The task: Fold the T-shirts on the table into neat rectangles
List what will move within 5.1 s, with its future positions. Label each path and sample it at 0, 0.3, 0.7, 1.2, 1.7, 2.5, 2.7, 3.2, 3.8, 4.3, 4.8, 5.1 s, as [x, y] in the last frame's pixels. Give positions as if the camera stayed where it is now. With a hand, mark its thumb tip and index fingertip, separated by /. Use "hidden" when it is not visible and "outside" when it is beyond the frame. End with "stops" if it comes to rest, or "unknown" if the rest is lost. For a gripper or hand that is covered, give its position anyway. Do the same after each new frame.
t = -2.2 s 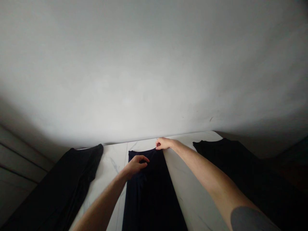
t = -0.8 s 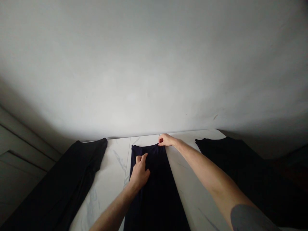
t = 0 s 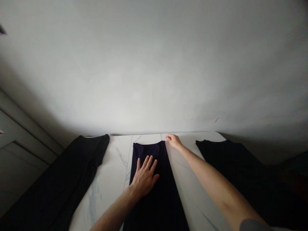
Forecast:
navy blue T-shirt: [154, 185] [154, 184] [155, 187] [155, 205] [154, 211] [153, 212] [153, 209] [154, 200] [155, 197] [154, 199] stops
left hand: [158, 176]/[159, 161] [160, 183]/[161, 167] [158, 181]/[159, 165] [140, 185]/[143, 172] [146, 188]/[149, 175] [149, 181]/[152, 176] [150, 180]/[152, 174] [149, 181]/[153, 172] [150, 181]/[153, 171] [150, 181]/[153, 174] [148, 180]/[152, 176] [148, 181]/[153, 173]
right hand: [166, 139]/[164, 140] [164, 142]/[163, 142] [164, 140]/[163, 142] [156, 171]/[156, 166] [154, 169]/[151, 168] [155, 165]/[152, 164] [153, 168]/[150, 167] [146, 149]/[146, 150] [151, 149]/[149, 149] [143, 161]/[147, 156] [145, 163]/[144, 157] [162, 157]/[160, 151]

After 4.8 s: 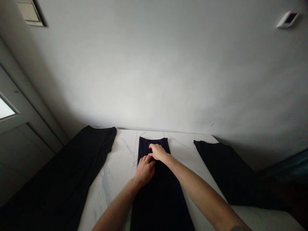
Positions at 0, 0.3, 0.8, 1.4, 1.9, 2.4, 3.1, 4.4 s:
left hand: [153, 167]/[156, 164] [153, 168]/[157, 162] [151, 163]/[155, 160] [150, 147]/[152, 143] [152, 150]/[152, 143] [152, 149]/[152, 142] [153, 151]/[152, 142] [153, 147]/[155, 148]
right hand: [150, 154]/[149, 149] [165, 150]/[163, 145] [161, 147]/[160, 147] [162, 146]/[161, 145] [158, 153]/[159, 155] [155, 158]/[153, 158] [156, 164]/[155, 163] [159, 138]/[158, 138]

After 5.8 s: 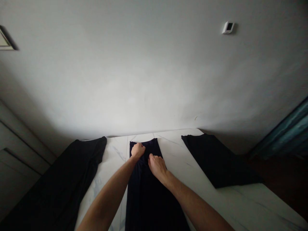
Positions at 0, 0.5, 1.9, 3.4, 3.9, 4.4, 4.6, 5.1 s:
navy blue T-shirt: [151, 184] [150, 184] [150, 179] [151, 192] [151, 192] [151, 192] [151, 192] [153, 204]
left hand: [143, 147]/[143, 148] [138, 148]/[141, 144] [146, 151]/[144, 153] [146, 163]/[148, 155] [148, 168]/[155, 165] [148, 194]/[153, 182] outside/[143, 225] outside
right hand: [151, 159]/[150, 160] [147, 164]/[146, 164] [154, 139]/[155, 140] [162, 150]/[160, 146] [179, 227]/[173, 209] outside/[178, 224] outside outside

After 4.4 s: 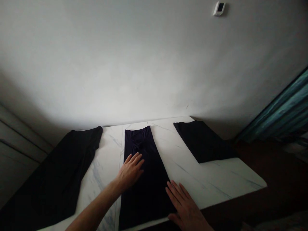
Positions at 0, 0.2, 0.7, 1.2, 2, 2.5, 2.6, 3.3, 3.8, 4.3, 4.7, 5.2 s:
navy blue T-shirt: [144, 172] [144, 172] [146, 179] [144, 188] [144, 169] stops
left hand: [141, 170]/[145, 161] [133, 220]/[136, 192] outside/[133, 227] unknown
right hand: [168, 215]/[165, 189] [169, 224]/[165, 193] [181, 222]/[167, 215] [185, 220]/[173, 213] [150, 142]/[149, 140] [151, 142]/[149, 140] [152, 142]/[150, 139] [150, 141]/[148, 140] [146, 149]/[145, 150] [147, 154]/[146, 158] [150, 156]/[146, 158] [154, 142]/[154, 136]

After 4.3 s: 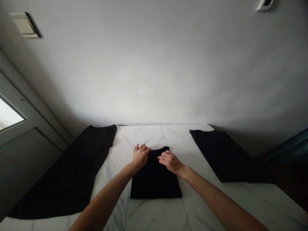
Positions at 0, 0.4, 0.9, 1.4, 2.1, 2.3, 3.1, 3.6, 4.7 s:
navy blue T-shirt: [155, 175] [155, 175] [156, 173] [155, 171] [156, 178] [156, 182] [156, 182] [156, 182] [155, 177]
left hand: [146, 156]/[153, 149] [153, 158]/[160, 157] [148, 150]/[151, 143] [135, 197]/[132, 197] [136, 195]/[131, 203] [133, 203]/[131, 204] [155, 185]/[156, 167] [149, 165]/[148, 154] [141, 148]/[138, 144]
right hand: [160, 160]/[158, 163] [164, 162]/[159, 164] [168, 148]/[169, 142] [178, 194]/[179, 194] [179, 195]/[184, 205] [184, 204]/[185, 206] [162, 189]/[161, 169] [158, 168]/[159, 154] [164, 150]/[165, 144]

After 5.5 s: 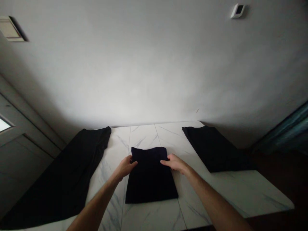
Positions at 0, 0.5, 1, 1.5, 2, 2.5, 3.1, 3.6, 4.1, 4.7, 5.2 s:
navy blue T-shirt: [151, 175] [155, 175] [223, 146] [220, 148] [220, 148] [215, 145] stops
black T-shirt: [65, 178] [65, 178] [65, 178] [65, 178] [65, 178] [65, 178] [65, 178] [65, 178] [65, 178] [20, 177] outside
left hand: [139, 163]/[137, 163] [145, 160]/[143, 153] [205, 133]/[200, 127] [209, 145]/[199, 138] [205, 147]/[192, 137] [220, 148]/[215, 142] [215, 143]/[210, 138] [191, 164]/[187, 146] [84, 210]/[79, 198] [53, 201]/[60, 199] [50, 170]/[54, 167]
right hand: [160, 161]/[164, 164] [165, 157]/[163, 155] [229, 131]/[224, 129] [226, 140]/[224, 141] [231, 146]/[231, 144] [216, 143]/[214, 138] [211, 142]/[210, 136] unknown

